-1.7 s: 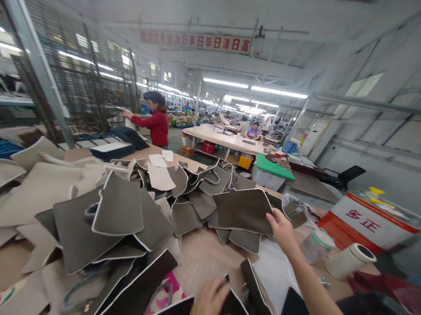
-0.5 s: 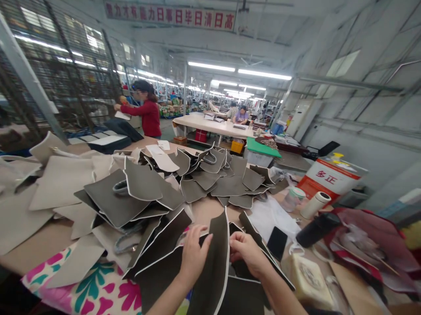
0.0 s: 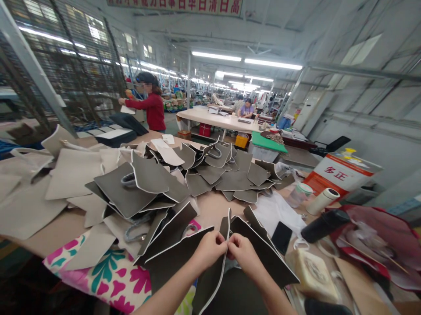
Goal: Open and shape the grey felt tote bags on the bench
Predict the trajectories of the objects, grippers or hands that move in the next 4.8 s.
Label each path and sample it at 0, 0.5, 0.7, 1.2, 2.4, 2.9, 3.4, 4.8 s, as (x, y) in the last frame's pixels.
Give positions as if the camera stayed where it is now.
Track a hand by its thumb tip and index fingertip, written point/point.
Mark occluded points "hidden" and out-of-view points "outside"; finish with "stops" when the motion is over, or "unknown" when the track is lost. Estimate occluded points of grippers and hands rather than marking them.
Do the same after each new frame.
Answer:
grey tote bag with white trim: (216, 267) (210, 279) (211, 281) (213, 272) (238, 262) (240, 276) (234, 285) (244, 269)
left hand: (225, 244)/(224, 247) (220, 258)/(224, 261) (222, 259)/(224, 261) (219, 246)/(221, 249) (240, 241)/(248, 230) (245, 297)/(245, 303) (236, 259)/(242, 261) (239, 242)/(232, 247)
right hand: (229, 244)/(230, 249) (227, 257)/(228, 262) (228, 259)/(230, 264) (235, 255)/(234, 255) (240, 219)/(237, 225) (242, 228)/(243, 233) (246, 256)/(243, 251) (262, 225)/(267, 228)

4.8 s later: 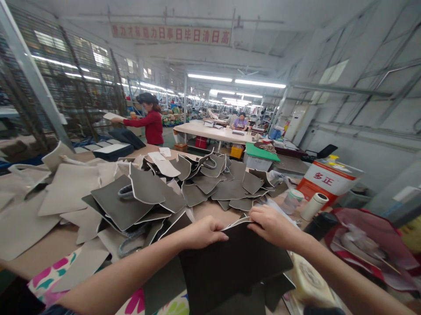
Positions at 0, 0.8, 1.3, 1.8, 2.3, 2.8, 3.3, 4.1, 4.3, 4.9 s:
grey tote bag with white trim: (234, 265) (237, 267) (235, 274) (227, 268) (225, 233) (216, 211) (213, 203) (201, 217) stops
grey tote bag with white trim: (241, 204) (241, 204) (241, 204) (241, 204) (241, 204) (241, 204) (248, 198) (227, 246) (225, 253) (216, 271)
left hand: (228, 239)/(223, 246) (232, 241)/(227, 246) (237, 238)/(235, 243) (221, 254)/(214, 261) (202, 251)/(195, 254) unknown
right hand: (249, 224)/(253, 227) (249, 232)/(244, 227) (245, 235)/(246, 238) (241, 250)/(245, 258) (248, 250)/(254, 261) (250, 194)/(250, 201) (254, 187)/(255, 189) (247, 223)/(244, 229) (243, 235)/(245, 241) (227, 248)/(232, 251)

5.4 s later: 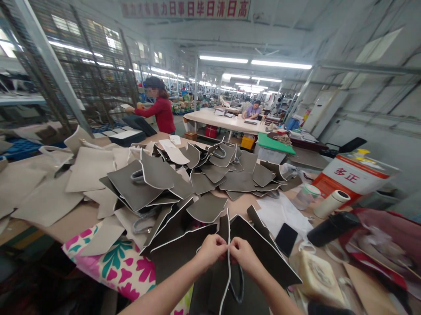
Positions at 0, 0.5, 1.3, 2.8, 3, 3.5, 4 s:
grey tote bag with white trim: (216, 271) (215, 275) (220, 277) (244, 280) (240, 280) (232, 272) (242, 250)
left hand: (228, 247)/(227, 248) (226, 251)/(227, 253) (228, 253)/(228, 252) (239, 261)/(238, 261) (239, 268)/(235, 267) (235, 252)/(235, 252) (217, 234)/(219, 239)
right hand: (230, 247)/(232, 251) (231, 250)/(232, 254) (236, 250)/(237, 257) (249, 249)/(245, 246) (258, 260)/(261, 264) (255, 259)/(252, 255) (264, 226)/(268, 231)

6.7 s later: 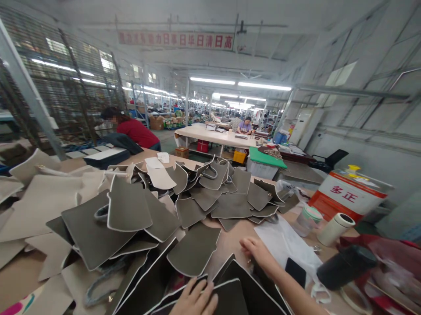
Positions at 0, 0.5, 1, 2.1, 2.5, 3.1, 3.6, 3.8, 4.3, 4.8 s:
grey tote bag with white trim: (225, 299) hidden hidden outside stops
grey tote bag with white trim: (232, 206) (232, 204) (239, 214) outside outside outside outside outside outside outside
right hand: (242, 241)/(243, 247) (227, 207)/(227, 209) (252, 219)/(248, 213) outside outside outside outside outside outside outside

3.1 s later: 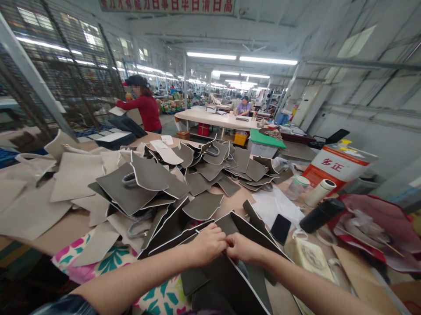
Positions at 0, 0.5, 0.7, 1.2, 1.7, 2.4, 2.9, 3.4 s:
grey tote bag with white trim: (227, 280) (232, 285) (232, 291) (239, 293) (236, 281) (240, 248) (236, 243) (232, 253)
left hand: (226, 251)/(221, 250) (224, 265)/(220, 265) (226, 273)/(223, 268) (233, 275)/(229, 276) (232, 259)/(229, 259) (213, 225)/(216, 225) (219, 226)/(215, 231) (234, 224)/(231, 230)
right hand: (229, 254)/(229, 256) (235, 252)/(233, 255) (235, 262)/(231, 265) (256, 274)/(255, 279) (250, 253)/(244, 251) (261, 226)/(264, 232) (256, 218)/(260, 224) (252, 224)/(252, 221)

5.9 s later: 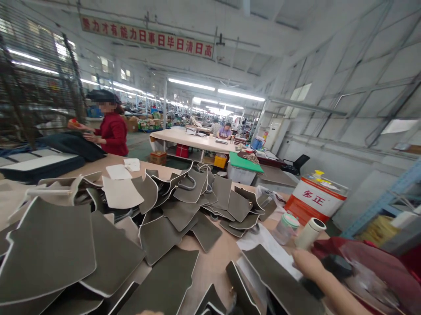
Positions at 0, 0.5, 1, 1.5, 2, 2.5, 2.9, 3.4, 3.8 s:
grey tote bag with white trim: (245, 222) (239, 247) (228, 288) outside outside outside outside outside outside

